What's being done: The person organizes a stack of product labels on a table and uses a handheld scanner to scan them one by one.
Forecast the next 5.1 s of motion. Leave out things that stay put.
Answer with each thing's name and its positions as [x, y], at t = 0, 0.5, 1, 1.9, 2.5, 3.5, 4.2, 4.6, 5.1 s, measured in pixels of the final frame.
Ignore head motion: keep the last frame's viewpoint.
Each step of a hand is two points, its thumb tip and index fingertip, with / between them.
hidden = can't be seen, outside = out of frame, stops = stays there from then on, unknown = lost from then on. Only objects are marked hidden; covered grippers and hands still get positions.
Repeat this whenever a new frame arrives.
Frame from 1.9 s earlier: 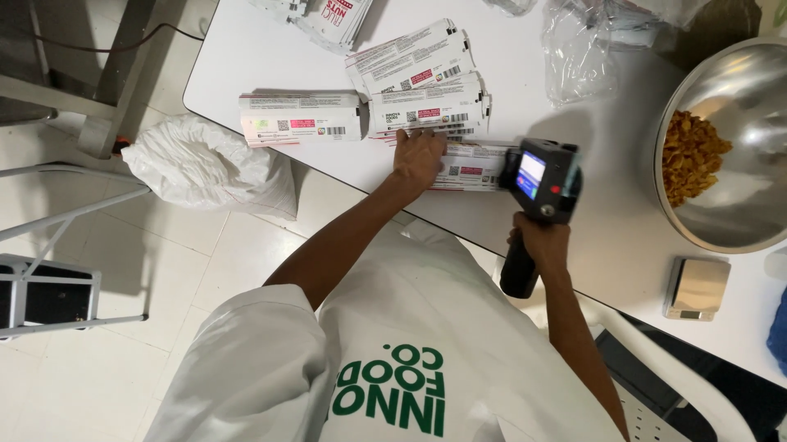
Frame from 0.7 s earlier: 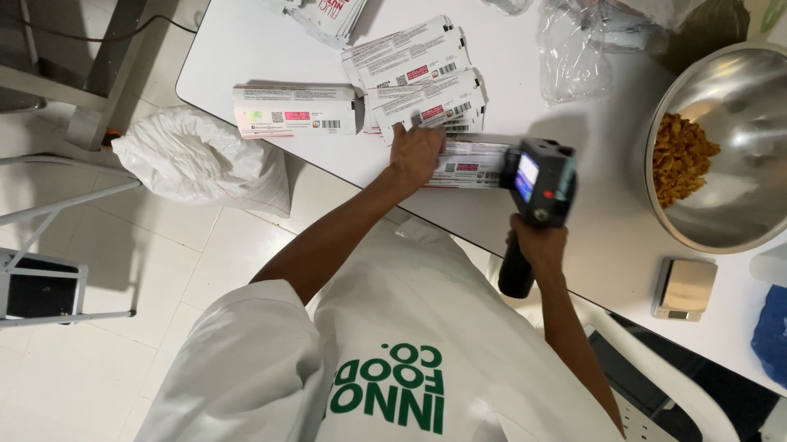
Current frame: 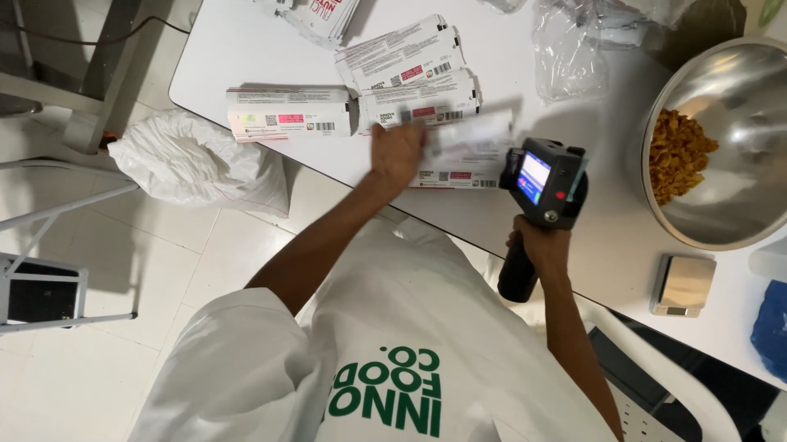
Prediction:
black handheld scanner: [542, 203] [541, 205] [522, 197] [546, 203] [529, 203] [518, 194] [523, 199] [501, 197] [524, 198]
white printed product label: [457, 135] [419, 109] hidden hidden hidden hidden hidden hidden hidden
white printed product label: [455, 173] [461, 156] [433, 117] hidden hidden hidden hidden hidden hidden
left hand: [414, 150]/[418, 145] [420, 141]/[426, 150] [424, 166]/[433, 144] [428, 155]/[430, 147] [400, 148]/[400, 131] [430, 167]/[429, 159] [429, 171]/[428, 156] [431, 172]/[429, 159] [433, 170]/[432, 162]
right hand: [504, 226]/[513, 229] [507, 228]/[512, 226] [496, 220]/[501, 226] [512, 227]/[516, 229] [498, 229]/[503, 229] [495, 217]/[497, 219] [495, 221]/[501, 223] [477, 223]/[481, 227] [496, 222]/[502, 224]

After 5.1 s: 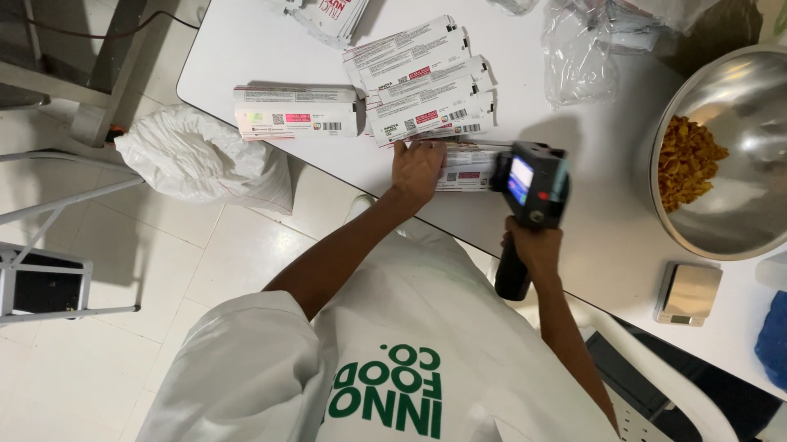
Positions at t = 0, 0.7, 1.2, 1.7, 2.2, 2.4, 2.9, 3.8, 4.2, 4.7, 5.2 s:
black handheld scanner: [530, 203] [506, 201] [546, 207] [519, 202] [505, 197] [546, 203] [528, 200] [519, 200] [548, 205] [542, 196] [526, 198]
white printed product label: hidden [452, 166] [470, 152] [432, 111] hidden hidden hidden hidden hidden hidden hidden
white printed product label: hidden hidden hidden hidden [452, 167] [466, 160] [436, 114] hidden hidden hidden hidden
white printed product label: hidden hidden hidden hidden hidden hidden hidden [455, 167] [467, 151] [430, 118] hidden
left hand: [439, 172]/[438, 164] [436, 169]/[436, 155] [433, 164]/[435, 156] [438, 179]/[437, 165] [433, 165]/[436, 149] [433, 167]/[437, 156] [438, 176]/[438, 164] [434, 156]/[433, 141] [428, 163]/[432, 154] [436, 164]/[438, 151] [433, 170]/[435, 165]
right hand: [501, 226]/[508, 228] [481, 228]/[486, 230] [510, 228]/[514, 233] [496, 228]/[500, 230] [482, 224]/[486, 228] [509, 225]/[514, 230] [502, 226]/[506, 229] [493, 228]/[497, 231] [512, 231]/[519, 232] [511, 220]/[517, 225] [502, 224]/[507, 228]

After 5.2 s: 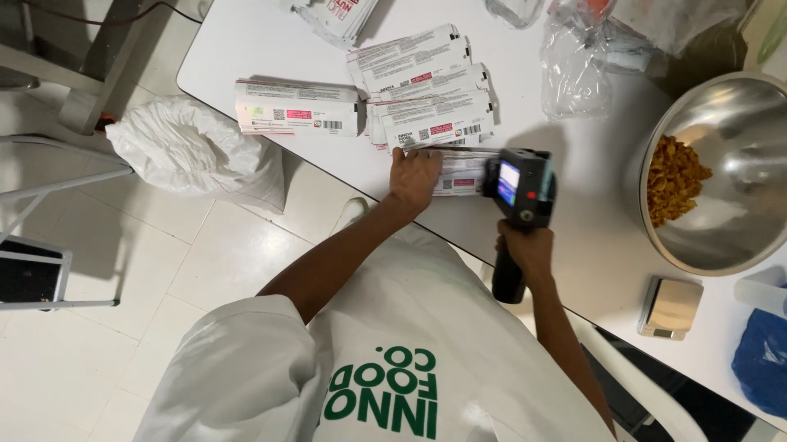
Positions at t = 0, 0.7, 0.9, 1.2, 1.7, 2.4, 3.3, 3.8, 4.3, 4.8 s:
black handheld scanner: [520, 205] [536, 208] [499, 201] [541, 207] [533, 204] [500, 197] [498, 192] [494, 179] [529, 182] [521, 204]
white printed product label: [460, 172] [457, 136] [430, 111] [430, 111] hidden hidden hidden hidden hidden hidden
white printed product label: hidden [450, 175] [450, 175] [464, 160] [439, 126] hidden hidden hidden hidden hidden
left hand: [431, 174]/[432, 169] [421, 151]/[423, 138] [429, 170]/[433, 152] [431, 173]/[437, 156] [431, 167]/[436, 160] [433, 171]/[438, 153] [440, 156]/[434, 147] [434, 178]/[438, 154] [450, 182]/[452, 153] [440, 173]/[440, 161]
right hand: [496, 230]/[500, 234] [505, 228]/[510, 230] [476, 231]/[481, 232] [508, 230]/[512, 229] [506, 230]/[510, 232] [482, 227]/[483, 227] [464, 234]/[482, 225] [480, 216]/[485, 223] [512, 205]/[518, 202] [495, 231]/[501, 233]

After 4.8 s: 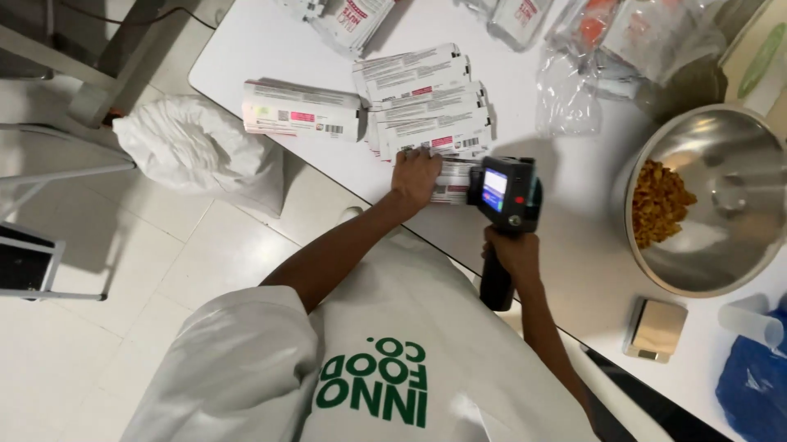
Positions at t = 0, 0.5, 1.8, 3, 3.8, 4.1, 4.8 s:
black handheld scanner: [505, 211] [490, 211] [514, 211] [490, 210] [494, 205] [529, 213] [511, 207]
white printed product label: hidden hidden hidden hidden [448, 174] [464, 148] hidden
left hand: [431, 180]/[432, 169] [433, 183]/[434, 173] [428, 175]/[432, 170] [423, 182]/[426, 164] [429, 176]/[435, 157] [422, 159]/[426, 145] [432, 167]/[438, 144]

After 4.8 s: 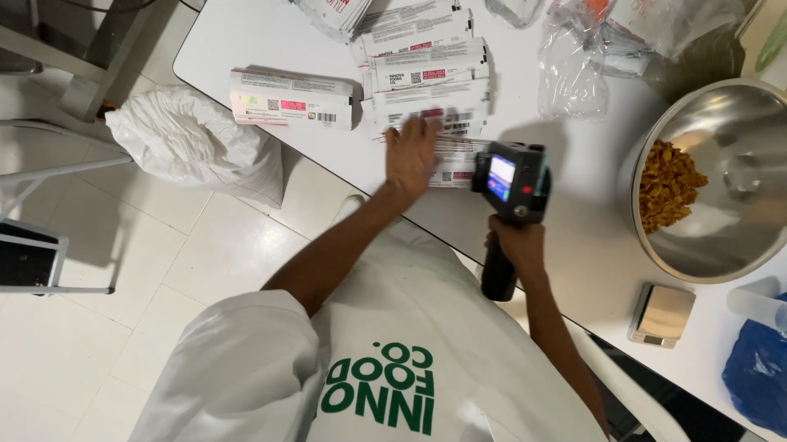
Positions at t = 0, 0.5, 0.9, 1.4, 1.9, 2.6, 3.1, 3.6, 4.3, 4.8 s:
black handheld scanner: [512, 200] [517, 201] [541, 208] [530, 203] [522, 200] [493, 199] [496, 200] [515, 203] [497, 201] [498, 200]
white printed product label: [453, 165] [436, 106] [427, 110] hidden hidden hidden hidden hidden hidden hidden
white printed product label: hidden [449, 165] [464, 159] [429, 118] hidden hidden hidden hidden hidden hidden
white printed product label: hidden hidden hidden hidden hidden [446, 165] [446, 165] [430, 113] hidden hidden
left hand: [429, 158]/[435, 135] [427, 153]/[427, 134] [424, 159]/[428, 152] [428, 172]/[430, 154] [429, 172]/[430, 153] [431, 173]/[430, 163] [431, 174]/[430, 162] [428, 155]/[427, 134] [434, 168]/[435, 149] [429, 164]/[431, 147]
right hand: [482, 229]/[491, 230] [488, 226]/[494, 233] [503, 230]/[512, 234] [498, 227]/[503, 231] [496, 225]/[498, 230] [472, 226]/[476, 228] [475, 225]/[477, 230] [487, 228]/[493, 230] [478, 227]/[483, 230] [478, 227]/[482, 228]

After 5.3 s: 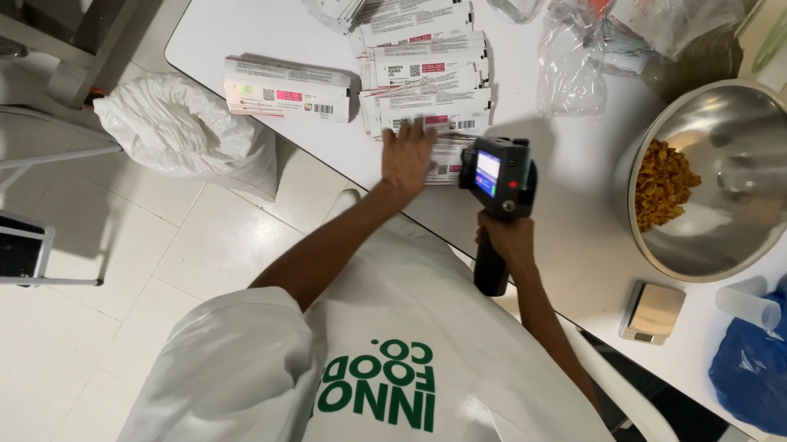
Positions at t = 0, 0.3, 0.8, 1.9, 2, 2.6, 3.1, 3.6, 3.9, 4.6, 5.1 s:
black handheld scanner: [498, 195] [531, 201] [520, 198] [514, 199] [493, 197] [493, 196] [500, 196] [505, 196] [527, 198] [531, 198] [536, 198]
white printed product label: [448, 161] [462, 158] [431, 112] hidden hidden hidden hidden hidden hidden hidden hidden
white printed product label: hidden hidden hidden hidden hidden hidden [446, 162] [432, 110] [432, 114] hidden hidden
white printed product label: hidden hidden hidden hidden hidden hidden hidden hidden [461, 162] [454, 122] [429, 103]
white printed product label: hidden hidden hidden hidden hidden hidden hidden hidden hidden [452, 165] [455, 141]
left hand: [425, 161]/[427, 140] [423, 161]/[426, 153] [425, 166]/[430, 155] [419, 150]/[422, 134] [421, 161]/[427, 148] [428, 171]/[429, 152] [425, 166]/[428, 146] [428, 153]/[426, 131] [426, 165]/[433, 155] [418, 142]/[423, 124] [413, 144]/[418, 135]
right hand: [474, 225]/[480, 228] [497, 224]/[502, 229] [492, 222]/[498, 226] [488, 224]/[492, 226] [477, 222]/[478, 228] [476, 223]/[480, 226] [477, 222]/[482, 224] [483, 222]/[487, 224] [499, 222]/[502, 226] [495, 223]/[505, 220] [500, 220]/[508, 223]

